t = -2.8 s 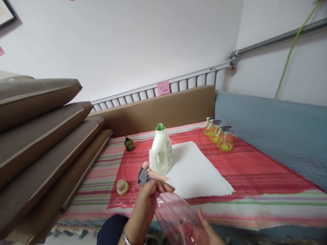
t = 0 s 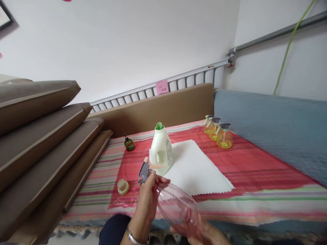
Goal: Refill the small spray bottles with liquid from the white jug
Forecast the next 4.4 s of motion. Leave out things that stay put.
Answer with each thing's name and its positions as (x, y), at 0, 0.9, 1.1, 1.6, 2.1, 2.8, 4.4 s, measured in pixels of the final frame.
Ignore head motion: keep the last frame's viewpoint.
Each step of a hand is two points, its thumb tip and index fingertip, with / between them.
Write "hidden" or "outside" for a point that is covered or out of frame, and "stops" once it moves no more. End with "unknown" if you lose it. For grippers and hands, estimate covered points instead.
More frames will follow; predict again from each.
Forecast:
pink spray bottle: (175, 206) (175, 213) (172, 211) (172, 210) (171, 207) (171, 213) (147, 197)
left hand: (154, 171)/(160, 182) (153, 174)/(158, 186) (154, 174)/(157, 187) (154, 172)/(157, 184) (153, 172)/(157, 182) (154, 174)/(157, 185) (123, 177)/(123, 176)
right hand: (193, 212)/(180, 213) (187, 199)/(170, 219) (186, 205)/(173, 206) (188, 206)/(176, 208) (188, 207)/(173, 201) (184, 201)/(169, 227) (189, 201)/(186, 195)

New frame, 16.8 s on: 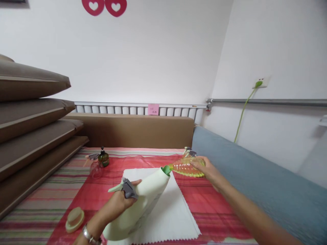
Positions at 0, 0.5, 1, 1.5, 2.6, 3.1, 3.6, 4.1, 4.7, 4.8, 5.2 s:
white jug with green spout: (140, 204) (139, 204) (137, 204) (139, 202) (134, 181) (130, 186) (126, 185) stops
yellow spray bottle: (189, 167) (184, 163) (174, 158) (168, 161) (184, 197) (171, 213) (154, 232) (141, 235) (131, 225) (131, 223) (135, 228)
grey and green spray head with tube: (127, 189) (126, 189) (126, 190) (130, 192) (116, 179) (110, 190) (84, 191) (73, 195) (93, 208) (92, 204) (95, 201)
left hand: (135, 198)/(140, 181) (135, 200)/(140, 181) (134, 201)/(139, 182) (135, 206)/(140, 184) (129, 182)/(128, 169) (122, 193)/(123, 178) (101, 182)/(101, 173) (92, 178)/(95, 172) (105, 193)/(117, 190) (103, 190)/(115, 190) (108, 190)/(119, 195)
right hand: (191, 160)/(195, 158) (184, 157)/(190, 150) (172, 161)/(171, 146) (166, 166)/(162, 153) (191, 194)/(188, 189) unknown

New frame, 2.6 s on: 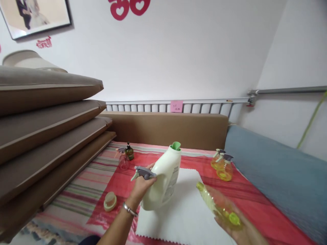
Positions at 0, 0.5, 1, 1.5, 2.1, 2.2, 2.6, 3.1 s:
yellow spray bottle: (219, 206) (203, 219) (184, 234) (170, 232) (163, 220) (162, 219) (167, 225) outside
grey and green spray head with tube: (144, 173) (138, 182) (119, 179) (113, 181) (128, 196) (127, 192) (130, 191) (136, 194)
left hand: (156, 178)/(154, 165) (150, 187)/(149, 173) (133, 174)/(131, 166) (127, 170)/(128, 164) (137, 185)/(147, 184) (136, 182)/(146, 184) (141, 182)/(150, 189) (151, 190)/(156, 207)

